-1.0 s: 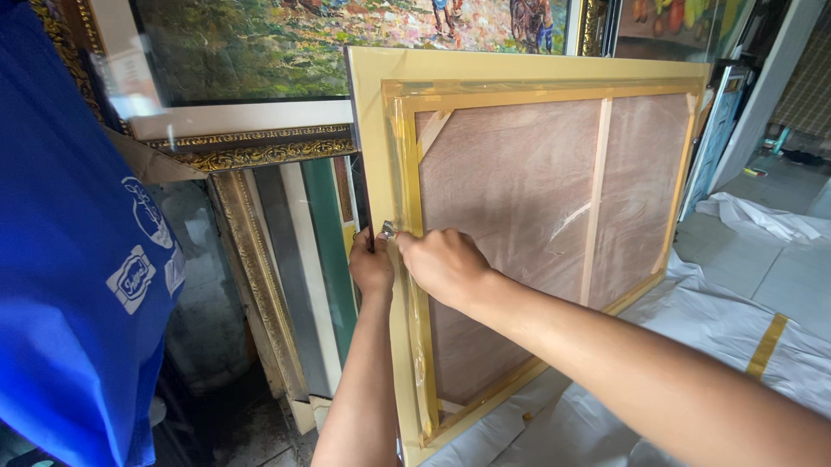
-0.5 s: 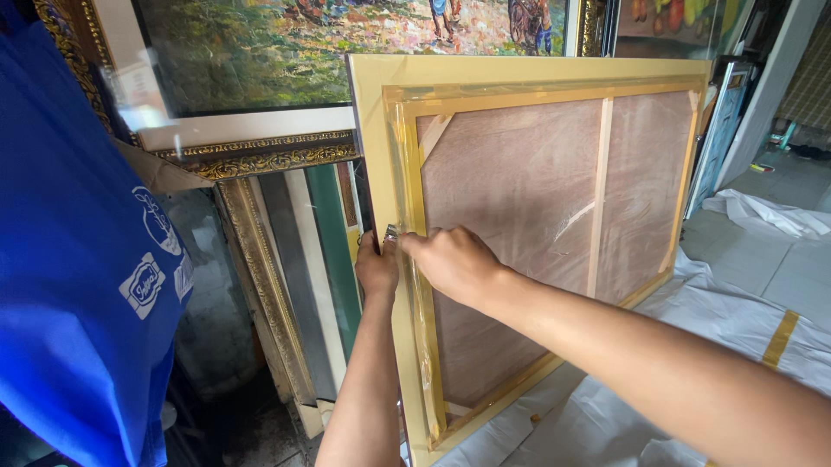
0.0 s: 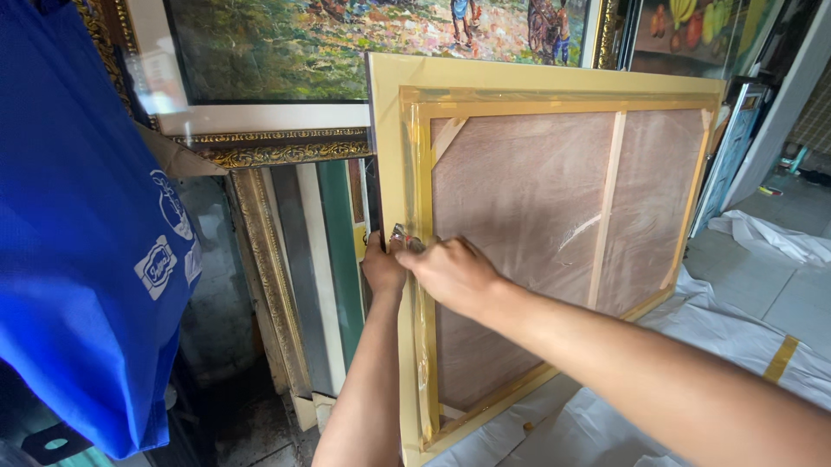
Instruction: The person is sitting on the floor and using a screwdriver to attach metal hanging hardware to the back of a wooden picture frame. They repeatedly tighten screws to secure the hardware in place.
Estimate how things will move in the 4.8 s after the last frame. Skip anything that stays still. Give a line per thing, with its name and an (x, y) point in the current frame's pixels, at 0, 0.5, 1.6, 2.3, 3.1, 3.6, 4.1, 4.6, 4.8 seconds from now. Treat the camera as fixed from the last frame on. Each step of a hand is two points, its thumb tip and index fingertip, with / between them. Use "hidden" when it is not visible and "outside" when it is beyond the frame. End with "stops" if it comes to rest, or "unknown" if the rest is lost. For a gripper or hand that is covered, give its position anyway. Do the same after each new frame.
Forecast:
red and black handled screwdriver: (414, 244) (415, 246) (417, 243) (412, 245) (431, 229) (421, 234) (411, 239) (416, 240) (418, 228)
right hand: (422, 257)/(410, 255) (432, 264)/(411, 261) (434, 260)/(427, 260) (423, 262)/(408, 259) (444, 214)/(434, 224) (435, 224)/(427, 220) (417, 249)/(400, 254) (431, 254)/(409, 248) (423, 214)/(419, 215)

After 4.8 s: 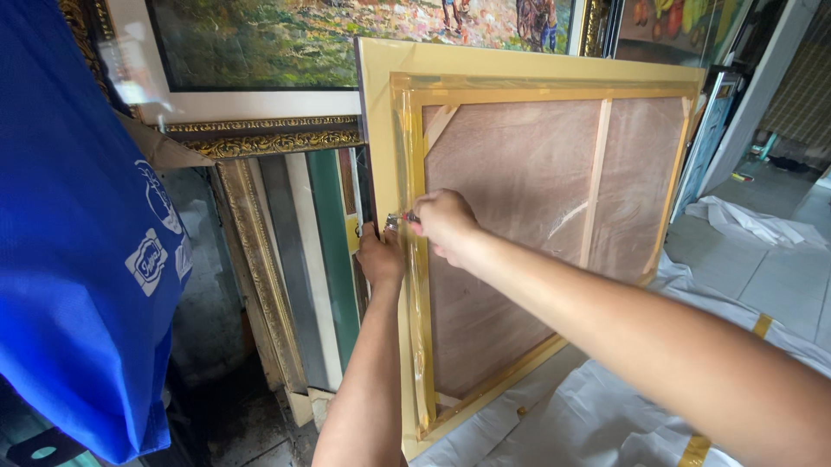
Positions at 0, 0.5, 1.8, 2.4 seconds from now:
right hand: (417, 203)/(412, 206) (424, 255)/(404, 247) (401, 248)/(410, 214) (416, 188)/(406, 187)

